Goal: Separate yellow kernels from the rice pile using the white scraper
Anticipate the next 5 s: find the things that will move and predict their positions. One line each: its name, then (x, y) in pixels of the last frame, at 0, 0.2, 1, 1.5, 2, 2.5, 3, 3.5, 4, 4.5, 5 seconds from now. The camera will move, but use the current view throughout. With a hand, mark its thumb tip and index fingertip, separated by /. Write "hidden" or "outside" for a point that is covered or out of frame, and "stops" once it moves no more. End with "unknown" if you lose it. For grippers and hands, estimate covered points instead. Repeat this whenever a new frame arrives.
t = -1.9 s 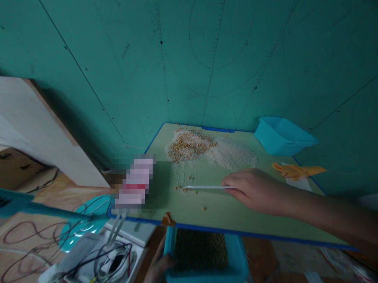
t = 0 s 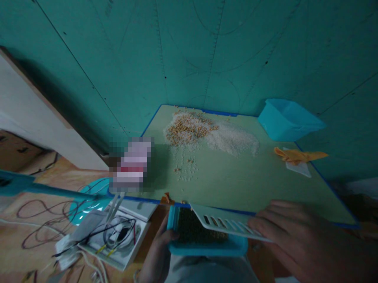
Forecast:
white slotted scraper: (227, 224) (225, 226) (208, 171) (194, 175) (192, 170) (191, 171) (188, 184) (193, 213) (217, 156) (209, 165) (210, 165)
teal bin with green beans and yellow kernels: (206, 231) (204, 232) (191, 227) (183, 226) (183, 226) (184, 226) (184, 226) (187, 228) (191, 228) stops
left hand: (177, 232)/(179, 205) (174, 232)/(175, 206) (161, 232)/(160, 206) (154, 233)/(155, 209) (154, 233)/(155, 209) (154, 234)/(154, 208) (153, 232)/(154, 209) (157, 233)/(159, 209) (161, 234)/(164, 210) (162, 231)/(161, 208) (162, 231)/(159, 210)
right hand: (266, 233)/(258, 240) (269, 227)/(260, 234) (227, 176)/(224, 177) (212, 177)/(212, 180) (210, 173)/(211, 174) (208, 175)/(209, 176) (209, 185)/(209, 187) (227, 216)/(226, 222) (232, 160)/(232, 162) (225, 168)/(224, 170) (226, 166)/(224, 168)

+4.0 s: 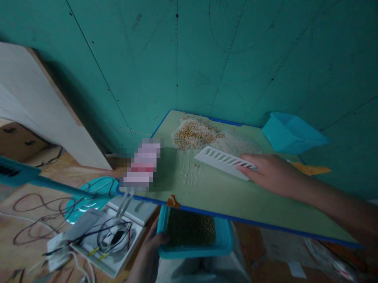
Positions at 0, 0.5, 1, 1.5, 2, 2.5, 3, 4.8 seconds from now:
white slotted scraper: (224, 162) (217, 170) (217, 170) (219, 166) (215, 170) (213, 179) (210, 177) (212, 219)
left hand: (165, 236)/(168, 212) (166, 232)/(165, 210) (165, 233)/(161, 212) (168, 235)/(160, 211) (166, 235)/(163, 212) (164, 232)/(165, 210) (167, 235)/(164, 211) (166, 229)/(170, 208)
right hand: (240, 167)/(239, 169) (233, 173)/(231, 176) (233, 172)/(231, 174) (234, 169)/(233, 172) (232, 174)/(230, 177) (231, 181)/(229, 185) (227, 179)/(224, 182) (245, 217)/(240, 225)

